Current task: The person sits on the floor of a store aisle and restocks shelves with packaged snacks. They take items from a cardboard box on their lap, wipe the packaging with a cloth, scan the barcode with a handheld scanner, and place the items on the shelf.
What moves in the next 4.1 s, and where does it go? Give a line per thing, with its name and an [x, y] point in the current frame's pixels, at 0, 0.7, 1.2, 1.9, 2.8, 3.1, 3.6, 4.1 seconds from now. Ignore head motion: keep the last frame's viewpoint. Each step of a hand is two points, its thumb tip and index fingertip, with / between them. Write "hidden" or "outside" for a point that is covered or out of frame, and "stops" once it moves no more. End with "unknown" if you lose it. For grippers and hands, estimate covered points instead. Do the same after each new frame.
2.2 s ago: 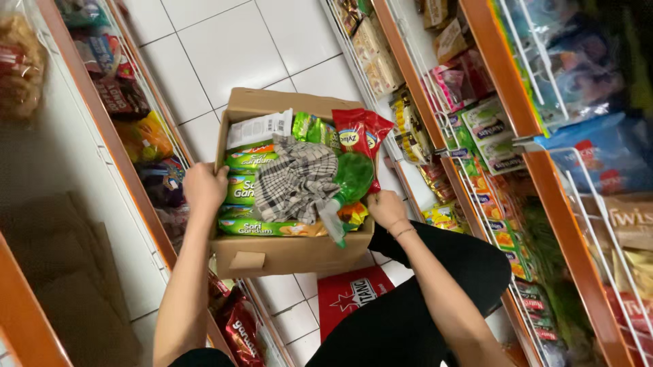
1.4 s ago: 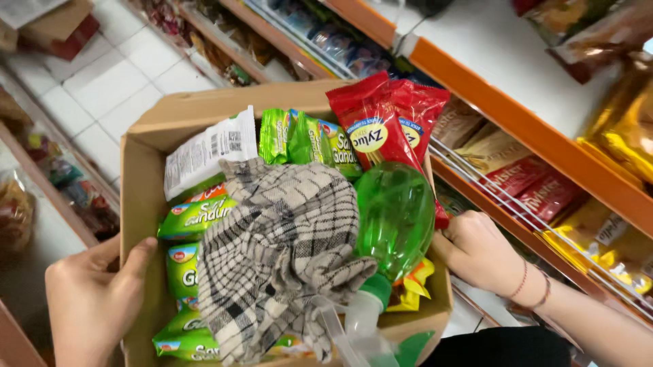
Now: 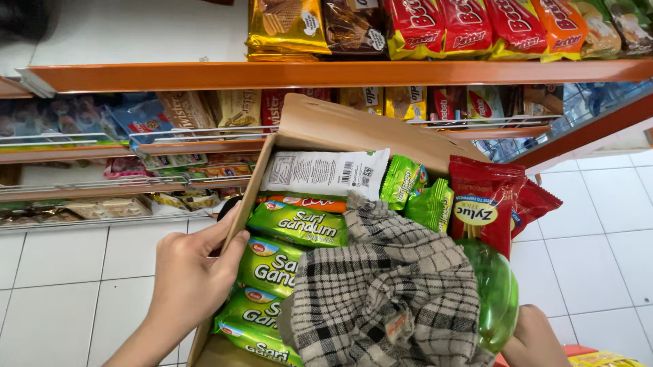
open cardboard box: [352, 255] [325, 247] [328, 248] [333, 230] [359, 225] [364, 231] [359, 239] [350, 235]
green spray bottle: [490, 298] [434, 300] [437, 299] [439, 250] [443, 253] [440, 241] [425, 243] [408, 248]
checkered cloth: [386, 291] [333, 314] [347, 311] [355, 254] [369, 258] [374, 247] [364, 248] [350, 249]
green Sari Gandum biscuit pack: [432, 207] [374, 218] [388, 217] [386, 178] [397, 186] [402, 179] [390, 188] [378, 195]
left hand: [242, 235]/[241, 204] [192, 286]/[181, 264] [210, 267]/[201, 244] [219, 236]/[213, 209] [259, 237]/[253, 214] [268, 224]/[262, 202] [267, 231]/[259, 212] [265, 229]/[258, 212]
right hand: [490, 324]/[484, 317] [463, 292]/[489, 308] [466, 297]/[485, 315] [462, 250]/[481, 269] [470, 253]/[484, 266] [461, 243]/[471, 259] [445, 243]/[454, 257] [430, 246]/[440, 257]

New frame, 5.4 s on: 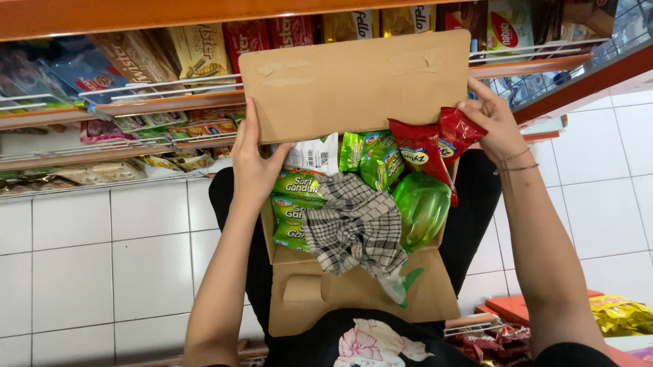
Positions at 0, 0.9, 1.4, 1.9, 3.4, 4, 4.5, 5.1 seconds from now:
open cardboard box: [357, 189] [358, 196] [360, 203] [365, 206] [364, 200] [356, 197] [357, 197] [353, 189]
left hand: [292, 143]/[249, 96] [289, 156]/[276, 128] [294, 154]/[280, 132] [297, 148]/[283, 131] [294, 119]/[277, 103] [279, 119]/[267, 105] [275, 110]/[257, 109] [273, 157]/[253, 138]
right hand: [462, 104]/[458, 76] [458, 108]/[445, 104] [455, 105]/[445, 102] [499, 87]/[492, 86] [462, 105]/[474, 82] [463, 231]/[456, 231] [439, 275]/[430, 263] [433, 271]/[424, 253]

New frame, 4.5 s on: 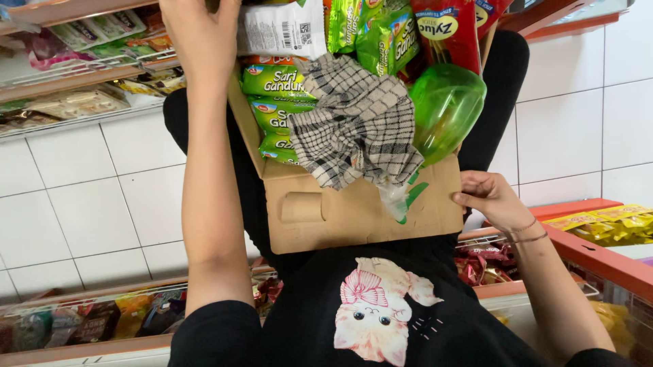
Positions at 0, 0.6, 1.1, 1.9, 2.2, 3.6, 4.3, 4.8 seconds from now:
open cardboard box: [357, 107] [354, 103] [353, 106] [360, 102] [356, 97] [346, 87] [358, 80] [349, 66]
green spray bottle: [443, 120] [443, 120] [443, 120] [443, 120] [443, 120] [438, 165] [211, 182] [181, 182]
left hand: outside [238, 51]/[203, 19] [278, 211]/[254, 168] [281, 201]/[247, 171] [277, 195]/[247, 173] [394, 230]/[389, 206] [227, 259]/[235, 242] [225, 213]/[241, 194]
right hand: [455, 198]/[446, 185] [449, 193]/[439, 173] [448, 188]/[440, 168] [452, 186]/[456, 159] [462, 175]/[468, 153] [449, 167]/[457, 158] [451, 146]/[456, 146] [449, 141]/[452, 137]

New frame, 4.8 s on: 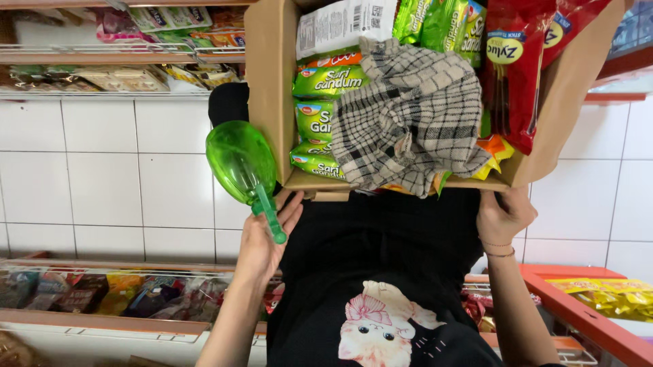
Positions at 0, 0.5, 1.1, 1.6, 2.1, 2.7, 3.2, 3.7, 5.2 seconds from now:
open cardboard box: [413, 97] [413, 90] [394, 100] [408, 101] [415, 105] [445, 89] [446, 77] [423, 81] outside
green spray bottle: [246, 170] [243, 158] [242, 165] [239, 158] [254, 142] [262, 147] [263, 148] [265, 148] [162, 27]
left hand: [267, 207]/[282, 192] [274, 198]/[286, 190] [273, 202]/[285, 194] [270, 193]/[282, 193] [285, 188]/[293, 175] [278, 197]/[289, 186] [282, 199]/[292, 188] [277, 196]/[290, 189] outside
right hand: [489, 185]/[493, 182] [490, 190]/[496, 185] [472, 199]/[482, 199] [502, 169]/[539, 152] [504, 167]/[540, 149] [534, 126]/[550, 136] [538, 118]/[542, 138] [547, 119]/[547, 132] [255, 139]/[241, 41]

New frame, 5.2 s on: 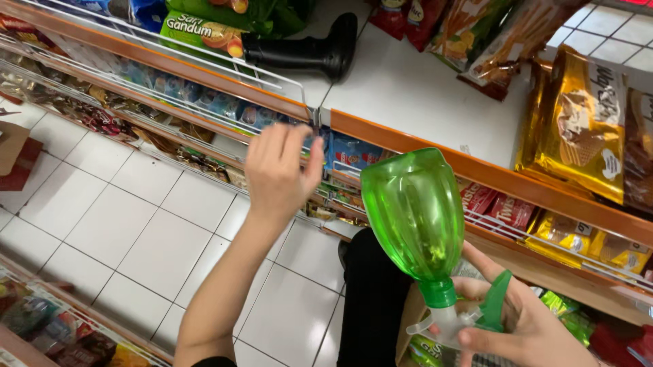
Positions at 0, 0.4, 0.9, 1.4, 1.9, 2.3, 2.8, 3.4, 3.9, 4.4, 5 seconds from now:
green spray bottle: [416, 224] [396, 200] [386, 174] [349, 125] [301, 52] [273, 36] [275, 29] [316, 36] hidden hidden hidden
black barcode scanner: [311, 53] [303, 52] [296, 42] [210, 61] [223, 166] [227, 170] [240, 179] [307, 226] [443, 313] [499, 349] outside
green Sari Gandum biscuit pack: [607, 347] [607, 347] [607, 347] [607, 347] [607, 347] [607, 347] [607, 347] [607, 347] [607, 347] [607, 347] [604, 360]
left hand: [321, 144]/[309, 138] [296, 86]/[293, 50] [303, 74]/[298, 33] [225, 109]/[200, 86] [230, 198]/[242, 181] [238, 201]/[249, 183] [249, 206]/[257, 192] [336, 252]/[325, 235] [435, 340]/[429, 317] outside/[467, 352] outside/[509, 352]
right hand: [459, 333]/[456, 252] [445, 286]/[440, 218] [419, 237]/[420, 196] [390, 216]/[390, 154] [322, 108]/[317, 85] [290, 86]/[286, 72] [282, 97]/[290, 80] [347, 171]/[341, 140] [573, 315]/[556, 271] outside outside/[637, 353]

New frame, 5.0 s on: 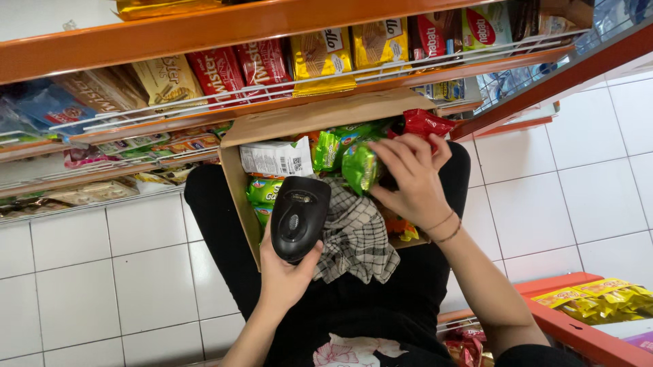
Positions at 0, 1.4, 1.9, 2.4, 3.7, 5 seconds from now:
checkered cloth: [352, 234] [349, 213] [312, 173] [324, 154] stops
black barcode scanner: [299, 220] [276, 196] stops
green Sari Gandum biscuit pack: [361, 167] [467, 241] [466, 240] [456, 240] [390, 204] [430, 143]
olive-gray folded cloth: hidden hidden [333, 237] [315, 219] [374, 177] [352, 235]
left hand: [318, 242]/[302, 216] [369, 257]/[376, 222] [312, 199]/[328, 179] [343, 225]/[339, 207] [391, 218]/[387, 160] [387, 284]/[391, 283]
right hand: [372, 183]/[374, 144] [506, 198]/[466, 176] [505, 196]/[467, 176] [493, 196]/[459, 182] [401, 200]/[399, 164] [472, 144]/[438, 118]

